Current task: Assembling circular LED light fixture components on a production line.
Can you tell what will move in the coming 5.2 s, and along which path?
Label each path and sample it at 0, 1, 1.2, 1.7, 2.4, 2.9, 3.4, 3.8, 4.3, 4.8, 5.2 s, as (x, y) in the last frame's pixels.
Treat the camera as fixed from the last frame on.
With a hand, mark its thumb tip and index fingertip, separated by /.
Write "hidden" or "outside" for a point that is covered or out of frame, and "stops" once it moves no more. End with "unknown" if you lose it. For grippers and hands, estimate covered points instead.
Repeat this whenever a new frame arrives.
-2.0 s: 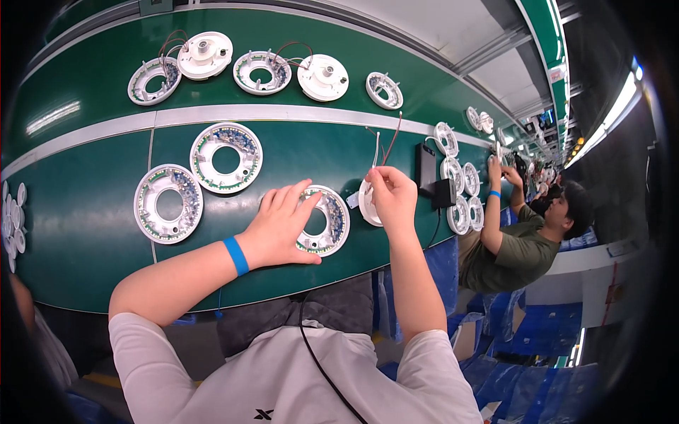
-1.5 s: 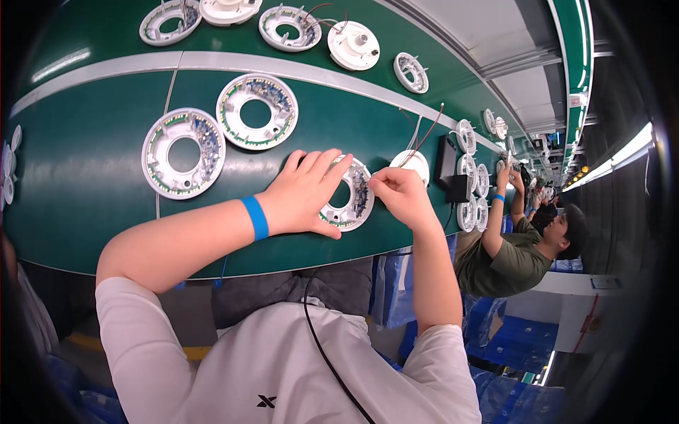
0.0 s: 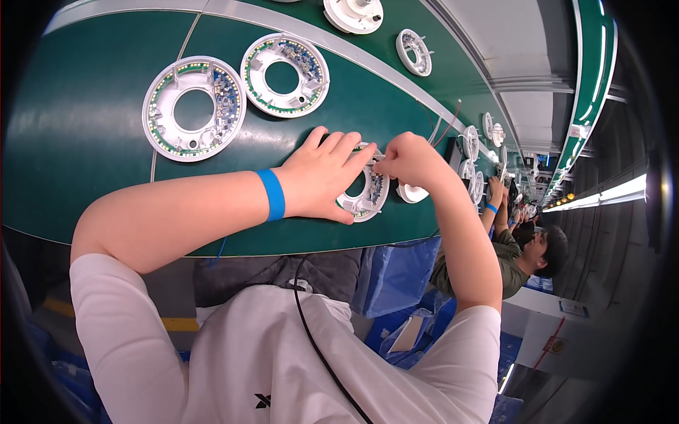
white LED ring housing with circuit board: (414, 52) (400, 55) (376, 82) (365, 103) stops
right hand: (380, 169)/(395, 170) (410, 64)/(408, 66) (386, 102)/(387, 104) (474, 119)/(468, 115) (440, 102)/(432, 104) (487, 121)/(463, 105) (385, 171)/(388, 178) (382, 174)/(388, 179) (381, 174)/(387, 176) (380, 172)/(383, 171) (439, 118)/(440, 118)

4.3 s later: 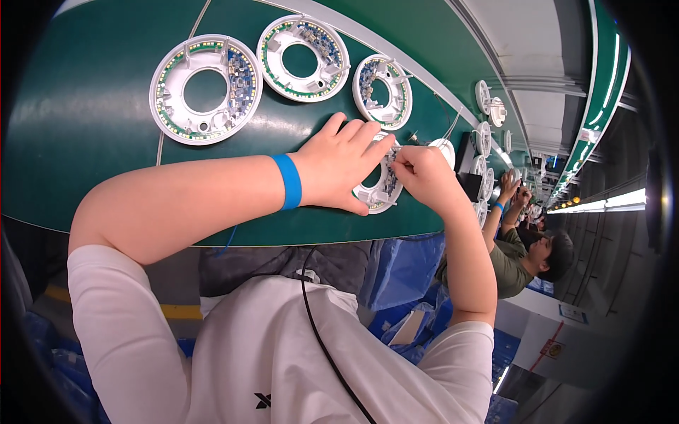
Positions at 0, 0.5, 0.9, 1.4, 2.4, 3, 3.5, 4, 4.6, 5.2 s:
right hand: (396, 166)/(402, 168) (395, 164)/(398, 162) (455, 112)/(455, 112) (469, 179)/(465, 176) (399, 178)/(398, 184) (398, 178)/(400, 184) (397, 177)/(401, 184) (396, 180)/(399, 186) (462, 112)/(463, 114) (452, 103)/(450, 114)

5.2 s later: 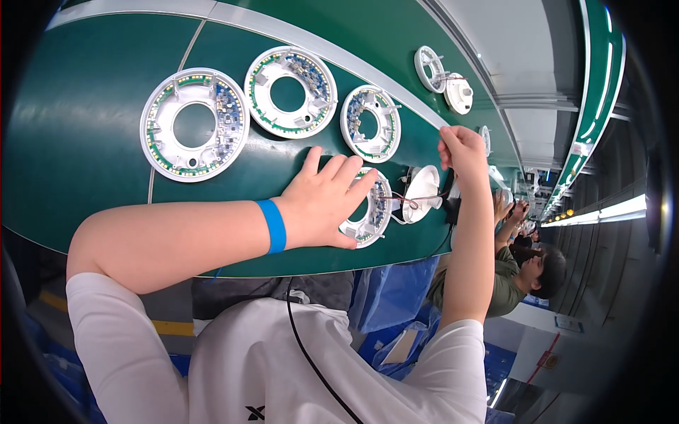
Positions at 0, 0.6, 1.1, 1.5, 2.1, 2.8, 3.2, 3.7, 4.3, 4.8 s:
white LED ring housing with circuit board: (365, 208) (368, 211) (355, 210) (355, 212) (384, 224) (414, 249) (409, 239) (484, 154) (450, 83) (436, 71)
white round lamp base with wires: (421, 194) (421, 194) (421, 194) (421, 194) (421, 194) (421, 194) (397, 166) (427, 100) (414, 63) (391, 47)
left hand: (349, 239)/(371, 171) (350, 236)/(372, 169) (353, 235)/(373, 170) (354, 235)/(375, 169) (347, 234)/(369, 164) (314, 181)/(311, 166) (323, 171)/(313, 171) (435, 79)/(422, 72) (415, 36)/(403, 31) (399, 29)/(390, 17)
right hand: (441, 130)/(439, 141) (385, 218)/(391, 217) (383, 214)/(390, 221) (386, 212)/(393, 217) (376, 205)/(381, 210) (434, 192)/(436, 187) (417, 170)/(411, 168) (449, 127)/(437, 125) (451, 96)/(442, 99) (457, 110)/(453, 108)

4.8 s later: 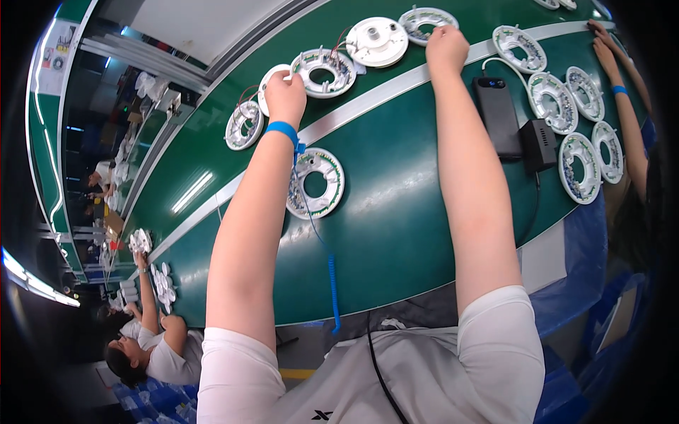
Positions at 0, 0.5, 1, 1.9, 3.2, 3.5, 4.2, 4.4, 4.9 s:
white LED ring housing with circuit board: (324, 73) (328, 82) (295, 107) (182, 262) stops
white LED ring housing with circuit board: (428, 26) (452, 28) (401, 158) (366, 265) (346, 259) (341, 267) (350, 263) (355, 262) (353, 256)
left hand: (297, 73)/(290, 73) (308, 91)/(298, 85) (296, 106)/(276, 96) (368, 282)/(358, 269) (363, 282)/(352, 274) (363, 292)/(349, 284) (352, 256)/(359, 248) (356, 249)/(356, 245) (343, 248)/(333, 238)
right hand: (439, 28)/(439, 30) (456, 42)/(454, 48) (434, 155)/(434, 154) (404, 198)/(403, 188) (385, 217)/(384, 207) (367, 224)/(364, 219) (372, 230)/(367, 225) (372, 229)/(369, 224) (371, 222)/(366, 216)

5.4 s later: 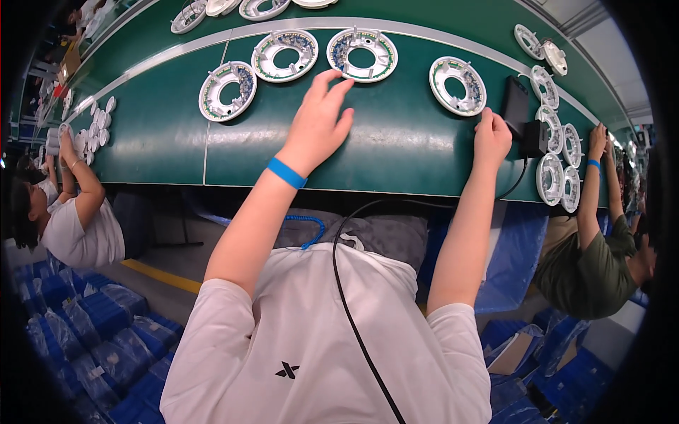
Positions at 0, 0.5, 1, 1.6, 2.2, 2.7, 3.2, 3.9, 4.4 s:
white LED ring housing with circuit board: (362, 55) (379, 100) (351, 112) (347, 119) (347, 118) (347, 123) stops
left hand: (348, 112)/(351, 82) (371, 137)/(374, 111) (327, 122)/(334, 115) (327, 157)/(338, 136) (326, 158)/(330, 142) (330, 133)/(348, 126) (342, 134)/(356, 127) (357, 130)/(360, 126) (358, 130)/(360, 126)
right hand: (485, 109)/(481, 114) (448, 117)/(448, 117) (387, 101)/(386, 91) (380, 108)/(379, 100) stops

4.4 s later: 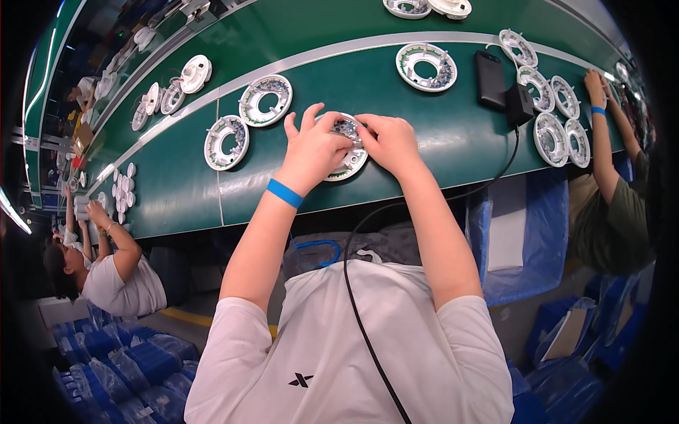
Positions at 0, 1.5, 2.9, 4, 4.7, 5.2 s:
white LED ring housing with circuit board: (337, 146) (346, 145) (344, 145) (337, 73) stops
left hand: (346, 150)/(346, 146) (346, 140)/(347, 134) (351, 139)/(347, 137) (351, 103)/(317, 61) (356, 85)/(349, 101) (366, 89)/(353, 99)
right hand: (361, 127)/(358, 122) (366, 126)/(364, 118) (367, 123)/(365, 117) (362, 68)/(366, 61) (428, 32)/(384, 41) (395, 39)/(343, 57)

